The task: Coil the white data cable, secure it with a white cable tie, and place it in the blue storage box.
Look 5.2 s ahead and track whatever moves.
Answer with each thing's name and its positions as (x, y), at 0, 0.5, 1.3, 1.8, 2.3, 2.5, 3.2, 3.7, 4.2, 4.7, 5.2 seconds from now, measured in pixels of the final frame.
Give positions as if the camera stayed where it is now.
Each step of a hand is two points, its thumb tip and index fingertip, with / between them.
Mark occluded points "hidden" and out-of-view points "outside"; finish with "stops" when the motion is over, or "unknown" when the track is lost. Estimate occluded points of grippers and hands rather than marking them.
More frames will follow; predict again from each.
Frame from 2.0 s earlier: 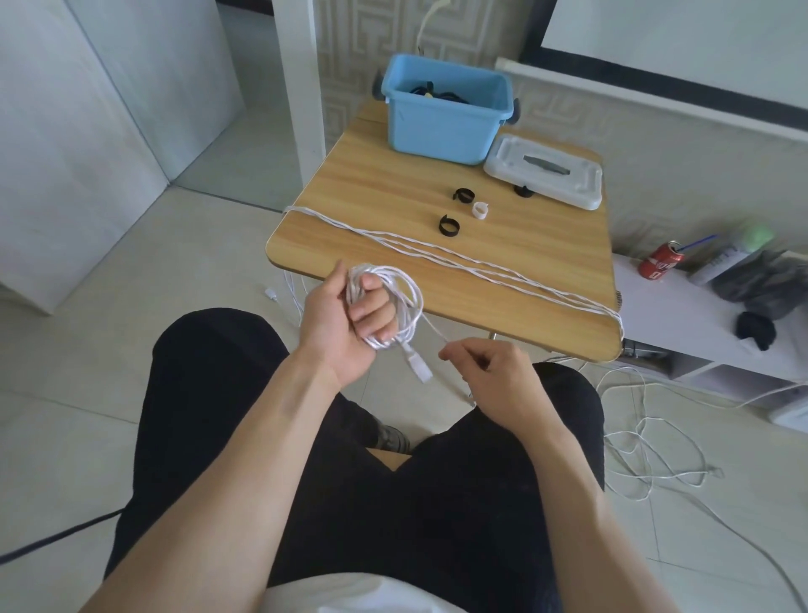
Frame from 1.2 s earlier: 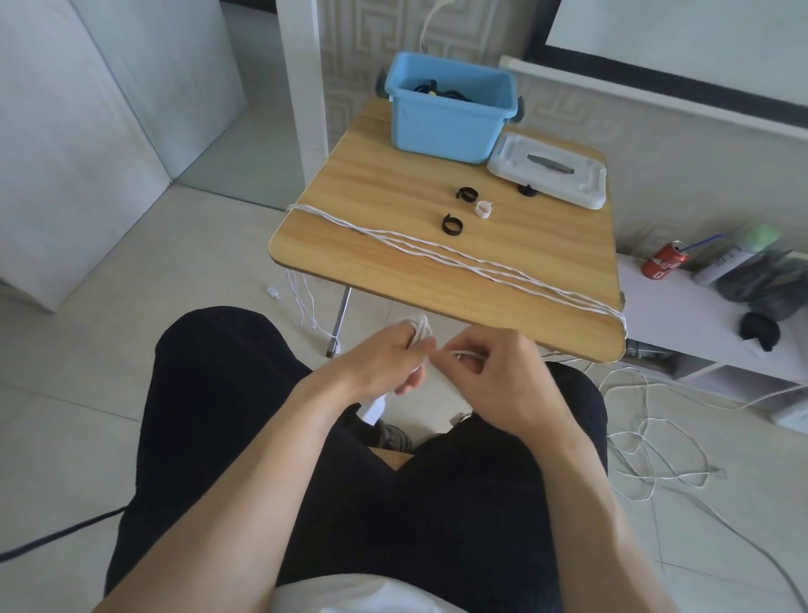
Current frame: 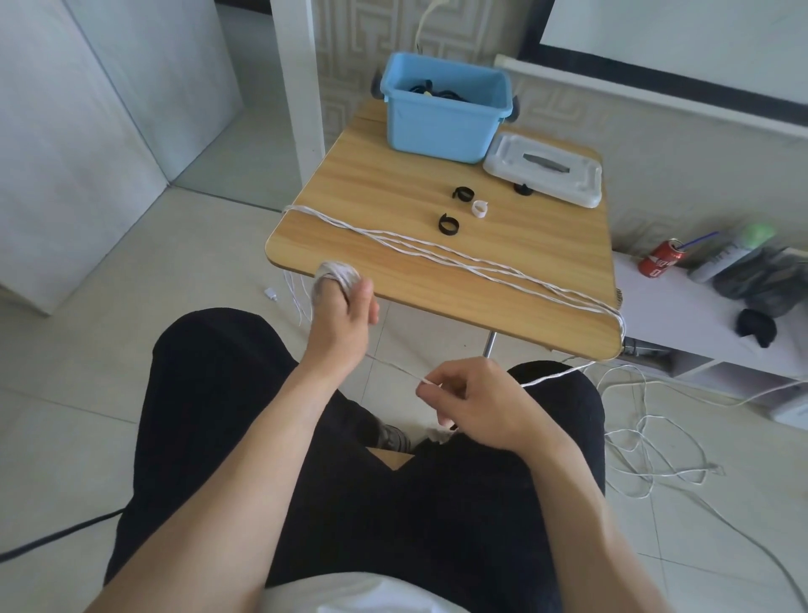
white data cable: (336, 278) (423, 373) (403, 316) (368, 309) (403, 324) (422, 357) (422, 348) (416, 297) (398, 261) (394, 296) (389, 307)
white cable tie: (480, 209) (480, 209) (480, 209) (480, 209) (480, 209) (480, 209) (480, 209) (480, 209) (478, 206) (422, 253) (419, 309)
left hand: (363, 275)/(368, 309) (451, 346)/(405, 377) (367, 261)/(366, 303) (360, 272)/(366, 287) (421, 312)/(421, 341) (436, 306)/(436, 357) (418, 295)/(421, 334) (404, 256)/(391, 284) (385, 227)/(369, 253) (410, 261)/(415, 289) (416, 308)/(415, 330)
right hand: (422, 381)/(420, 395) (461, 338)/(476, 343) (454, 334)/(439, 362) (409, 391)/(399, 406) (419, 338)/(421, 348) (426, 329)/(445, 327) (456, 310)/(405, 334) (479, 259)/(479, 262) (486, 222)/(486, 209) (436, 252)/(424, 254) (429, 302)/(424, 328)

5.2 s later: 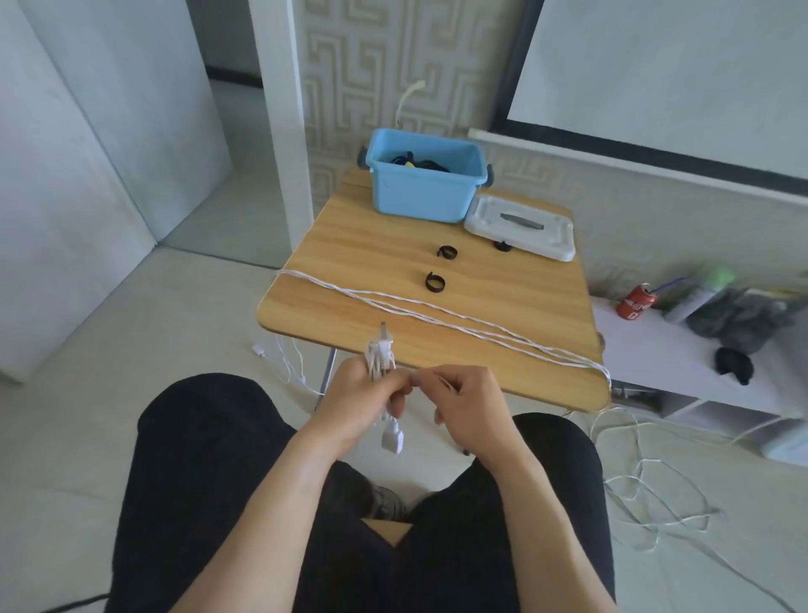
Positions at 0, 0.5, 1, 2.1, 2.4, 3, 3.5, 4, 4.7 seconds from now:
white data cable: (383, 373) (398, 404) (399, 407) (414, 411) (418, 410) (444, 408) (453, 403) (425, 435) (440, 465)
left hand: (409, 373)/(409, 396) (416, 376)/(428, 393) (418, 378)/(430, 394) (445, 397)/(444, 407) (436, 384)/(425, 418) (427, 396)/(432, 389) (442, 408)/(436, 384) (431, 423)/(434, 393) (440, 419)/(440, 437)
right hand: (421, 367)/(417, 392) (418, 396)/(403, 413) (423, 403)/(400, 405) (412, 437)/(420, 445) (408, 413)/(401, 439) (445, 404)/(433, 411) (450, 409)/(441, 430) (442, 417)/(433, 411) (432, 404)/(429, 404)

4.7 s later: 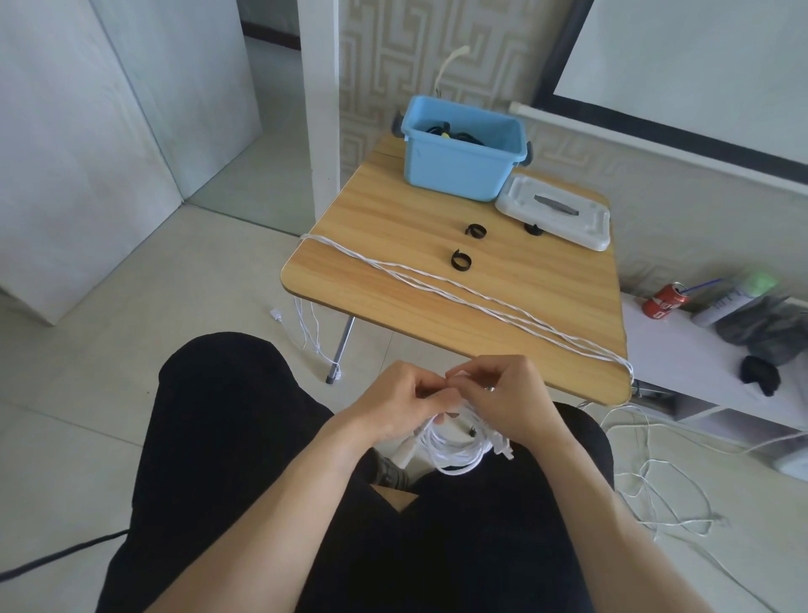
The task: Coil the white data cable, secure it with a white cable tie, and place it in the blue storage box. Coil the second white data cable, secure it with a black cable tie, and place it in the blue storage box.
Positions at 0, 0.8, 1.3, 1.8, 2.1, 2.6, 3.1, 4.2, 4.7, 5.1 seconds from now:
white data cable: (454, 440) (453, 391) (455, 395) (469, 377) (479, 353) (508, 222) (475, 161) (482, 145) stops
white cable tie: hidden (438, 360) (436, 387) hidden hidden hidden hidden hidden hidden hidden
white data cable: (456, 284) (456, 284) (456, 284) (456, 284) (456, 284) (456, 284) (456, 284) (456, 284) (438, 277) (437, 241)
left hand: (458, 395)/(457, 412) (446, 372)/(438, 370) (433, 373)/(429, 375) (453, 347)/(450, 374) (468, 317)/(449, 346) (519, 167)/(521, 193) (470, 81)/(457, 142) (421, 141)/(422, 113) (411, 273)/(410, 261) (405, 232)/(387, 237)
right hand: (451, 380)/(449, 379) (441, 393)/(440, 378) (442, 402)/(451, 382) (461, 381)/(492, 373) (467, 353)/(494, 340) (511, 199)/(540, 190) (472, 133)/(471, 139) (497, 123)/(491, 133) (457, 286)/(461, 284) (483, 244)/(485, 249)

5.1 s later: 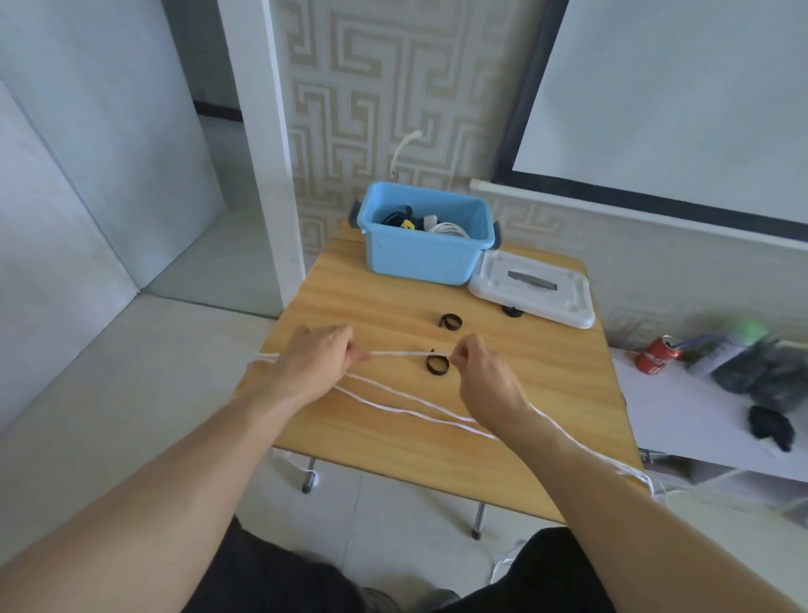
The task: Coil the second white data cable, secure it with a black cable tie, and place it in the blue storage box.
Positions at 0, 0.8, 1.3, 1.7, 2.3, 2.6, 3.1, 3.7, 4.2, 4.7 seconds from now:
white data cable: (404, 354) (385, 353) (358, 331) (373, 310) (413, 365) (518, 370) (505, 440) (461, 459) (425, 526) (437, 525)
left hand: (367, 347)/(346, 355) (295, 357)/(320, 303) (261, 313)/(242, 340) (208, 309)/(196, 344) (315, 308)/(303, 319) (486, 369)/(487, 406) (445, 476)/(435, 521) (421, 452)/(445, 470) (421, 485)/(408, 458) (432, 515)/(422, 455)
right hand: (457, 353)/(461, 359) (413, 416)/(416, 393) (441, 341)/(448, 348) (537, 308)/(551, 325) (650, 397)/(655, 417) (521, 445)/(524, 341) (677, 340)/(676, 365) (499, 485)/(476, 490) (470, 605)/outside (508, 595)/(495, 602)

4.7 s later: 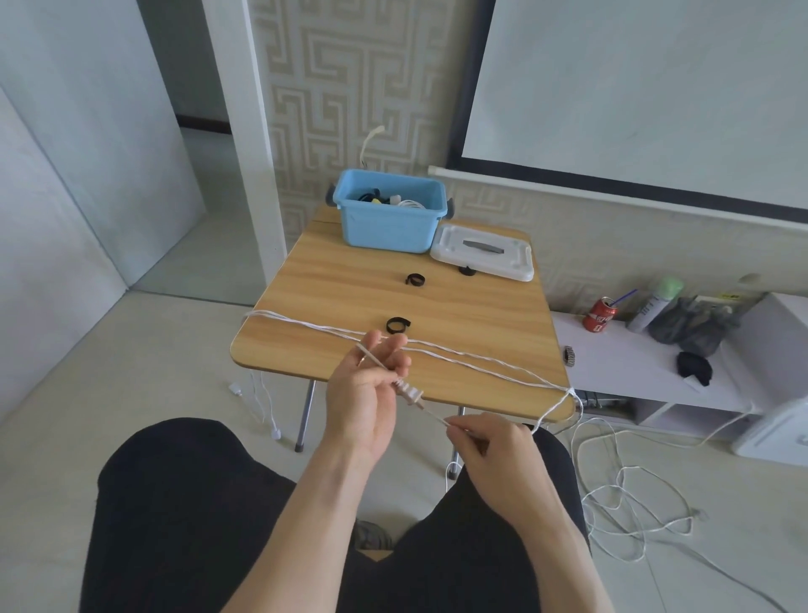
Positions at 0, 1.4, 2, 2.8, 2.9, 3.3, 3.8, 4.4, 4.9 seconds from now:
white data cable: (401, 386) (367, 377) (418, 429) (442, 432) (435, 440) (440, 434) (417, 398) (439, 424) (365, 399)
left hand: (396, 373)/(388, 334) (327, 333)/(353, 326) (422, 389)/(443, 400) (446, 410)/(420, 435) (436, 401)/(411, 422) (440, 397)/(442, 423) (403, 368)/(381, 389) (432, 398)/(432, 416) (354, 391)/(351, 369)
right hand: (453, 428)/(444, 433) (446, 480)/(455, 499) (481, 444)/(497, 458) (476, 387)/(464, 400) (448, 400)/(430, 422) (454, 382)/(447, 418) (459, 388)/(449, 420) (517, 330)/(499, 358) (424, 469)/(408, 469)

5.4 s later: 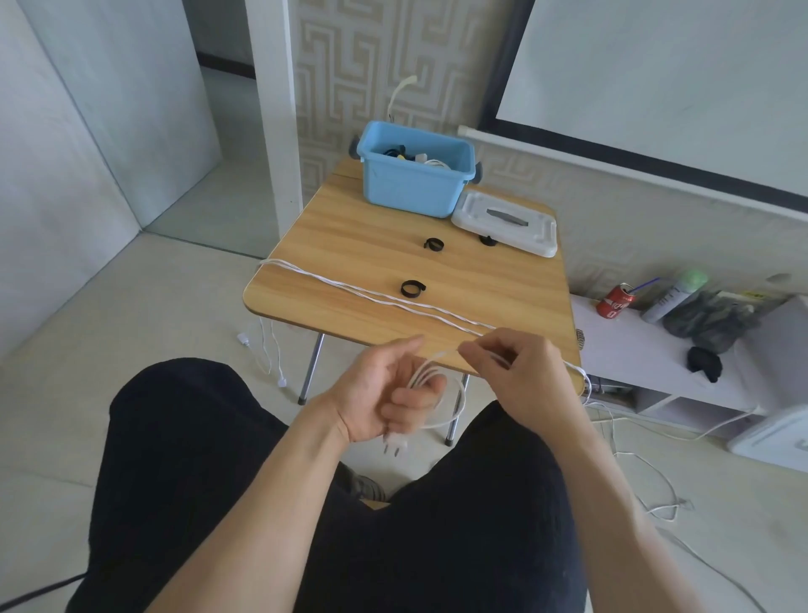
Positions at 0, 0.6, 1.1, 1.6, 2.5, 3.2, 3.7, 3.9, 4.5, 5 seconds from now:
white data cable: (436, 389) (432, 386) (429, 392) (378, 348) (421, 415) (378, 371) (422, 375) (388, 351) (401, 390) (421, 362)
left hand: (431, 350)/(443, 391) (433, 348)/(437, 368) (432, 359)/(440, 381) (358, 315)/(363, 311) (426, 397)/(433, 419) (387, 343)/(394, 361) (406, 339)/(402, 360) (356, 321)/(367, 330) (413, 355)/(422, 379) (395, 322)/(404, 343)
right hand: (460, 345)/(469, 362) (449, 349)/(420, 377) (449, 349)/(452, 394) (445, 406)/(435, 421) (460, 361)/(472, 372) (420, 442)/(444, 471) (457, 381)/(448, 399) (450, 401)/(440, 414) (419, 411)/(416, 411) (467, 383)/(451, 377)

